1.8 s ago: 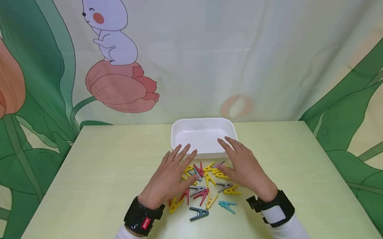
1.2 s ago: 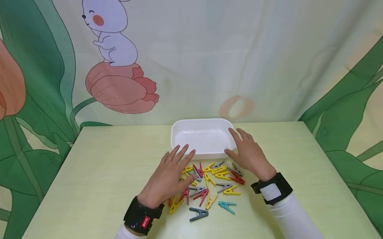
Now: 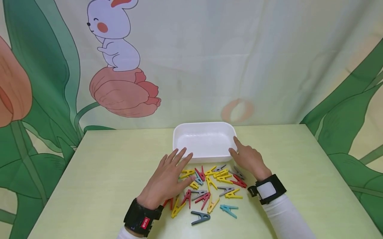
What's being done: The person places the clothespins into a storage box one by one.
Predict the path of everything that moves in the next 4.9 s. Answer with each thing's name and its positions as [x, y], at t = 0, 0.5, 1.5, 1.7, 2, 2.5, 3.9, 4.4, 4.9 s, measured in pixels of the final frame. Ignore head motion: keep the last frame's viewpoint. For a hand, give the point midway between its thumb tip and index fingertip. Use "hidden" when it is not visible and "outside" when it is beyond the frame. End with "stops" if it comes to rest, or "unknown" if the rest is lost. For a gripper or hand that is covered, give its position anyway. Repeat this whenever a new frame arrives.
red clothespin: [169, 203] [169, 203] [169, 203] [169, 203] [169, 203] [170, 202] [173, 170] [184, 151] [188, 138]

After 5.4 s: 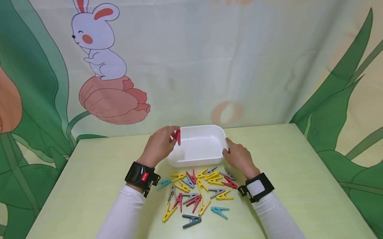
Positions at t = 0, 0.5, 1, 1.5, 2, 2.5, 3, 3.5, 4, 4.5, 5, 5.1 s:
red clothespin: [177, 136] [179, 132] [182, 133] [195, 153] stops
left hand: [176, 133] [177, 129] [181, 131] [184, 134] [183, 136] [182, 152] [187, 178] [190, 192] [192, 196] [194, 199] [194, 203] [194, 206]

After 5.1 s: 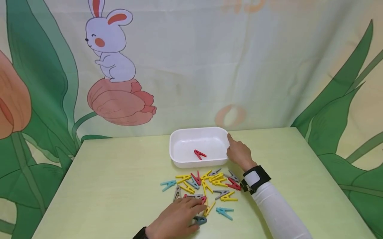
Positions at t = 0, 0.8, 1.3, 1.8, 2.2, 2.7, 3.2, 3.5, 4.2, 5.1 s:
dark teal clothespin: [200, 220] [200, 224] [199, 216] [194, 198] [196, 178] [193, 155] [195, 148] [191, 144] [195, 139] [190, 147]
left hand: [199, 207] [196, 213] [194, 206] [190, 190] [192, 173] [188, 153] [190, 146] [188, 143] [192, 138] [194, 135]

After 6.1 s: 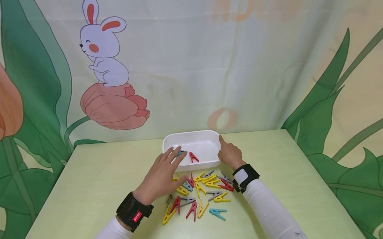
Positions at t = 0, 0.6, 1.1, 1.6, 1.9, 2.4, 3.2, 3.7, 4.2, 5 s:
yellow clothespin: [168, 215] [168, 215] hidden hidden hidden hidden hidden hidden hidden [174, 191]
left hand: [183, 159] [183, 179] [178, 190] [178, 197] [176, 198] [176, 197] [178, 198] [176, 196] [176, 191] [178, 178]

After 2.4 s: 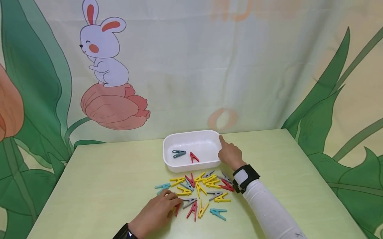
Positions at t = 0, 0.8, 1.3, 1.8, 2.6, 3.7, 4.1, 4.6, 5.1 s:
yellow clothespin: hidden hidden hidden hidden [175, 191] [183, 157] [185, 149] [187, 141] [189, 139]
left hand: [177, 197] [178, 198] [176, 196] [176, 191] [178, 178] [184, 150] [186, 142] [187, 134] [187, 132]

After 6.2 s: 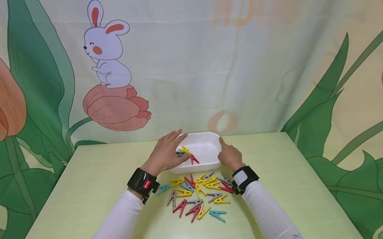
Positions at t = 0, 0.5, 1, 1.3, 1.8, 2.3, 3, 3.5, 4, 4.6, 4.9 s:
red clothespin: [181, 206] [181, 206] [181, 206] [181, 206] [181, 206] [182, 208] [181, 209] [181, 207] [180, 197] [181, 180] [180, 167]
left hand: [185, 142] [185, 161] [187, 177] [185, 186] [185, 196] [182, 198] [182, 199] [182, 197] [180, 189] [181, 175] [179, 166]

